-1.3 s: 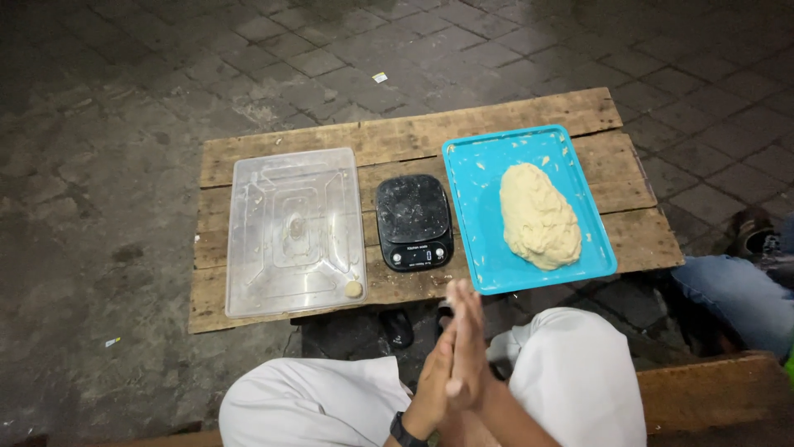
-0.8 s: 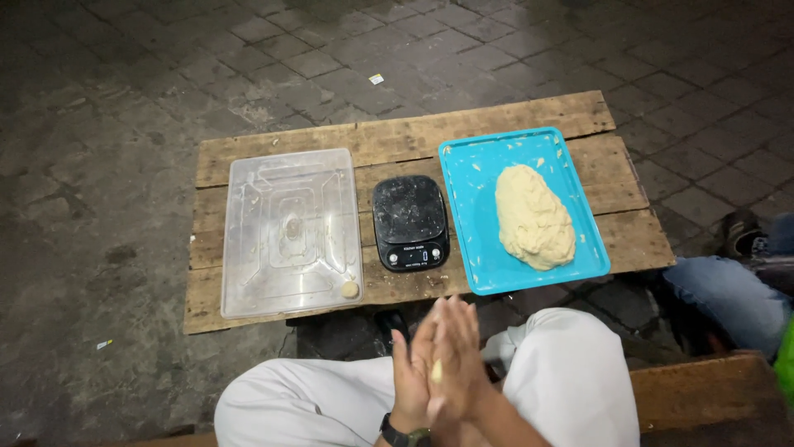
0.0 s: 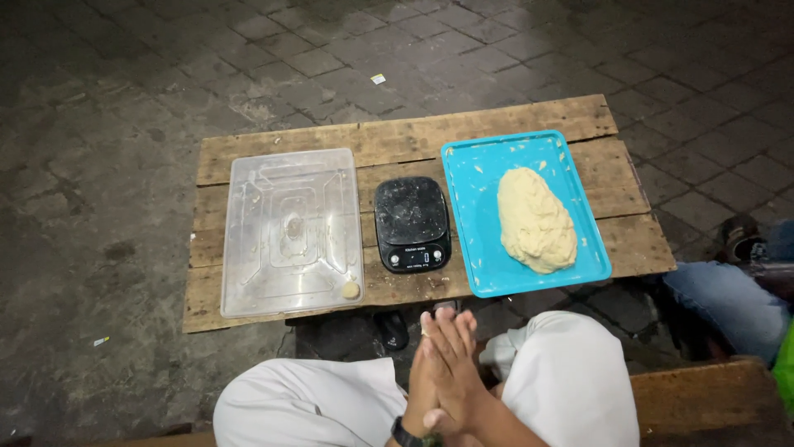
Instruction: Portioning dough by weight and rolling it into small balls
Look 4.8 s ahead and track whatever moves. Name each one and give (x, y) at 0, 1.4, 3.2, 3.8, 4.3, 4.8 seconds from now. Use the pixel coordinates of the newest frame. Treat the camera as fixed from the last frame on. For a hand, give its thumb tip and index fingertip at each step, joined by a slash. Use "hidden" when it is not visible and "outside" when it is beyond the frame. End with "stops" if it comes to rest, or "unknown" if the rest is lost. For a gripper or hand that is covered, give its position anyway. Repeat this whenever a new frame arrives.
left hand: (429, 345)/(453, 322) (337, 290)/(332, 287) unknown
right hand: (431, 418)/(427, 341) (459, 319)/(461, 303) (453, 317)/(458, 303) (524, 287)/(536, 273) (537, 249)/(536, 241) (544, 249)/(540, 235)

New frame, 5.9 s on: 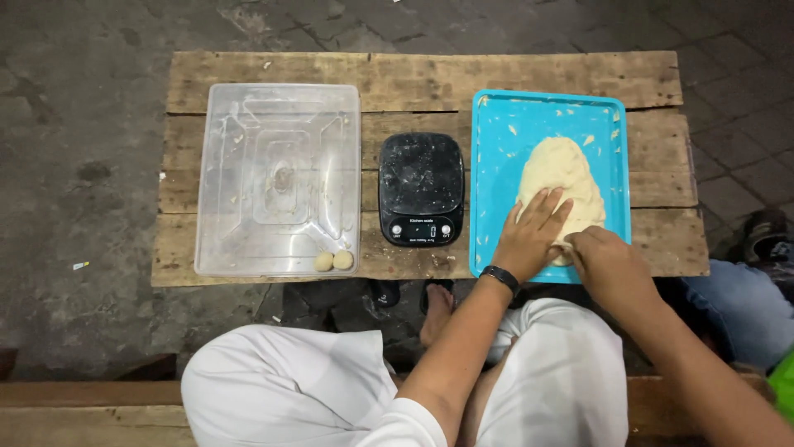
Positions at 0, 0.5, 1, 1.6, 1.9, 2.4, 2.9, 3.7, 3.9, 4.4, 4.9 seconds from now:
small lump of dough: hidden hidden hidden (635, 256) (595, 227) (589, 234) (520, 230) (445, 196) (426, 175) (422, 176) (418, 177)
left hand: (559, 248)/(570, 202) (573, 249)/(574, 201) (567, 243)/(575, 201) (567, 253)/(569, 202) (558, 233)/(550, 188) (586, 230)/(587, 206) (528, 241)/(526, 225) (451, 200)/(449, 189) (422, 180)/(424, 164) (435, 183)/(440, 146) (512, 311)/(496, 310)
right hand: (573, 252)/(574, 249) (568, 255)/(571, 247) (570, 250)/(569, 243) (633, 264)/(636, 246) (580, 253)/(617, 223) (562, 240)/(610, 222) (508, 267)/(531, 235) (545, 267)/(620, 244) (546, 263)/(617, 241) (570, 260)/(600, 237) (573, 254)/(593, 236)

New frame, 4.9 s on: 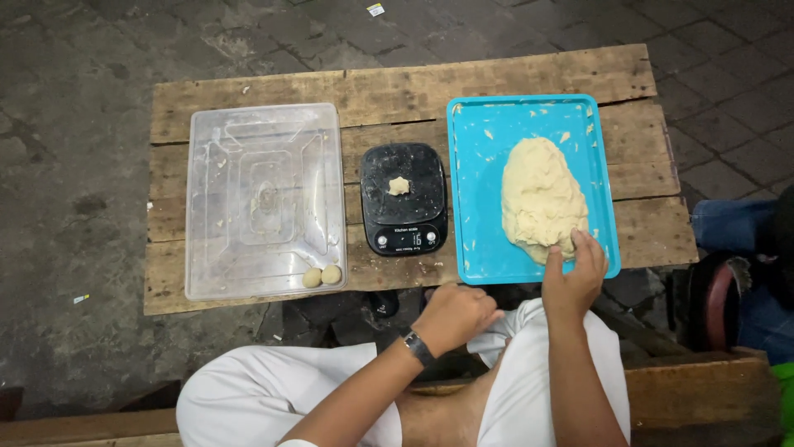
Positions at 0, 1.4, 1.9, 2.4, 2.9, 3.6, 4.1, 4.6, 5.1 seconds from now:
small scrap of dough: hidden hidden (598, 264) hidden hidden (498, 267) (503, 266) (472, 253) (442, 239)
left hand: (498, 313)/(482, 313) (537, 253)/(543, 207) (534, 252)/(536, 205) (506, 214)/(495, 190) (526, 248)/(530, 239) (505, 275)/(503, 263) (493, 268)/(497, 263) (500, 272)/(504, 254) (449, 241)/(448, 232)
right hand: (555, 251)/(572, 233) (553, 248)/(554, 248) (592, 274)/(592, 259) (543, 279)/(568, 253) (527, 297)/(540, 268) (511, 295)/(503, 273) (496, 298)/(497, 271) (497, 310)/(512, 273) (527, 289)/(579, 264)

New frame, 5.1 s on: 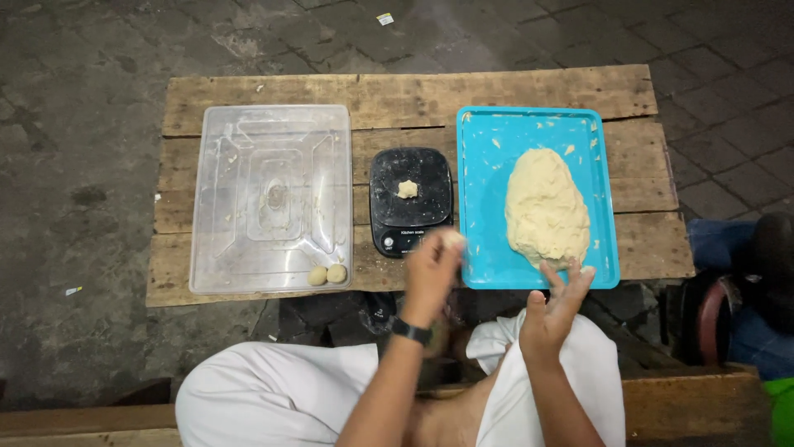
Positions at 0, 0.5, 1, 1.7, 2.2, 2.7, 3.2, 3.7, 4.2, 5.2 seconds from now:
small scrap of dough: (453, 240) (414, 182) hidden hidden hidden hidden hidden hidden hidden hidden
left hand: (460, 241)/(459, 232) (413, 192)/(403, 192) (414, 185)/(409, 185) (389, 197)/(387, 186) (389, 195)/(391, 178) (398, 192)/(397, 175) (405, 192)/(407, 189) (410, 192)/(402, 179) (396, 180)/(381, 147) (392, 194)/(396, 183)
right hand: (534, 292)/(586, 269) (527, 286)/(572, 262) (514, 282)/(536, 276) (512, 279)/(529, 276) (448, 203)/(450, 185) (413, 192)/(408, 177) (417, 193)/(422, 190) (534, 203)/(537, 203) (576, 206)/(580, 198) (451, 228)/(456, 214)

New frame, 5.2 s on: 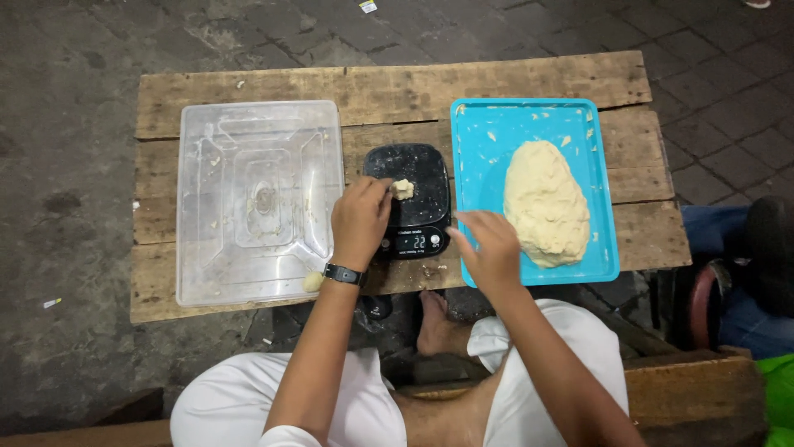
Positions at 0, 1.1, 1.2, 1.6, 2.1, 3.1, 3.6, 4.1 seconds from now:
left hand: (389, 196)/(392, 185) (399, 199)/(392, 176) (401, 199)/(388, 161) (384, 183)/(362, 142) (388, 188)/(384, 168) (398, 200)/(396, 187) (388, 187)/(381, 166) (381, 183)/(384, 176)
right hand: (451, 229)/(457, 215) (460, 201)/(453, 197) (501, 204)/(502, 193) (558, 204)/(567, 207) (560, 216)/(573, 204) (433, 189)/(428, 187) (546, 202)/(566, 187) (530, 202)/(529, 197)

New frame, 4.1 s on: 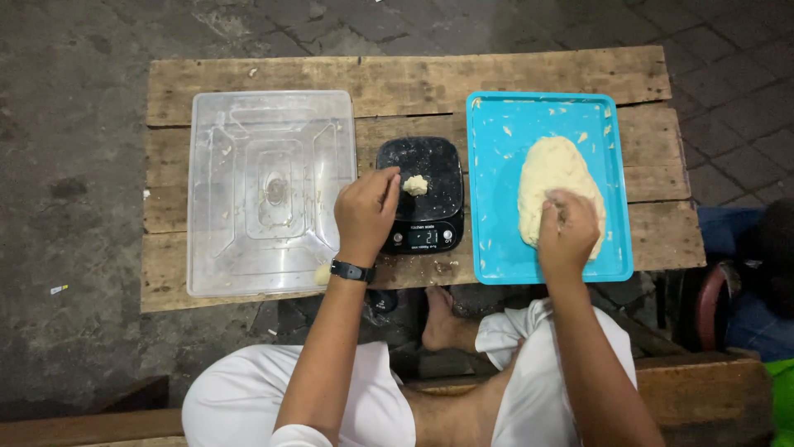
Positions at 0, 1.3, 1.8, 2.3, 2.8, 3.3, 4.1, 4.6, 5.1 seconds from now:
small lump of dough: (416, 185) (420, 184) (416, 185) (416, 185) (404, 188) (422, 185) (434, 389) (472, 382) (456, 382)
left hand: (398, 179)/(401, 171) (417, 196)/(416, 176) (405, 178)/(393, 149) (401, 175)/(395, 180) (384, 168)/(379, 162) (376, 164)/(385, 153) (416, 330)/(446, 295) (452, 346)/(478, 313) (410, 330)/(466, 296)
right hand: (549, 202)/(548, 197) (520, 197)/(518, 192) (570, 193)/(588, 184) (484, 199)/(490, 188) (410, 188)/(408, 183) (438, 188)/(438, 165) (437, 392)/(453, 318) (458, 389)/(477, 310) (470, 387)/(490, 301)

